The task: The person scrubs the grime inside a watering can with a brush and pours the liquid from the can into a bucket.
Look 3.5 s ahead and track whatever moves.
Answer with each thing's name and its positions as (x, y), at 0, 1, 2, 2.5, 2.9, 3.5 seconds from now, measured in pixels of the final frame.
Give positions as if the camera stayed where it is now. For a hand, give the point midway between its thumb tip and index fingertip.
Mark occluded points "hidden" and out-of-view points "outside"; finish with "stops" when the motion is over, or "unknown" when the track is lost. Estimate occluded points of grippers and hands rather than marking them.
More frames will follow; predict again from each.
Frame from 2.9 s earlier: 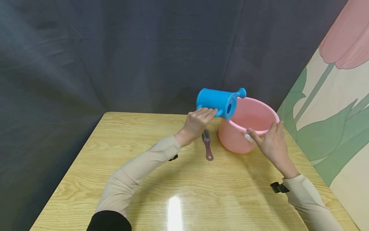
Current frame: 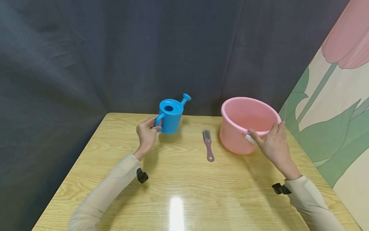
blue plastic watering can: hidden (151, 123) (143, 130) stops

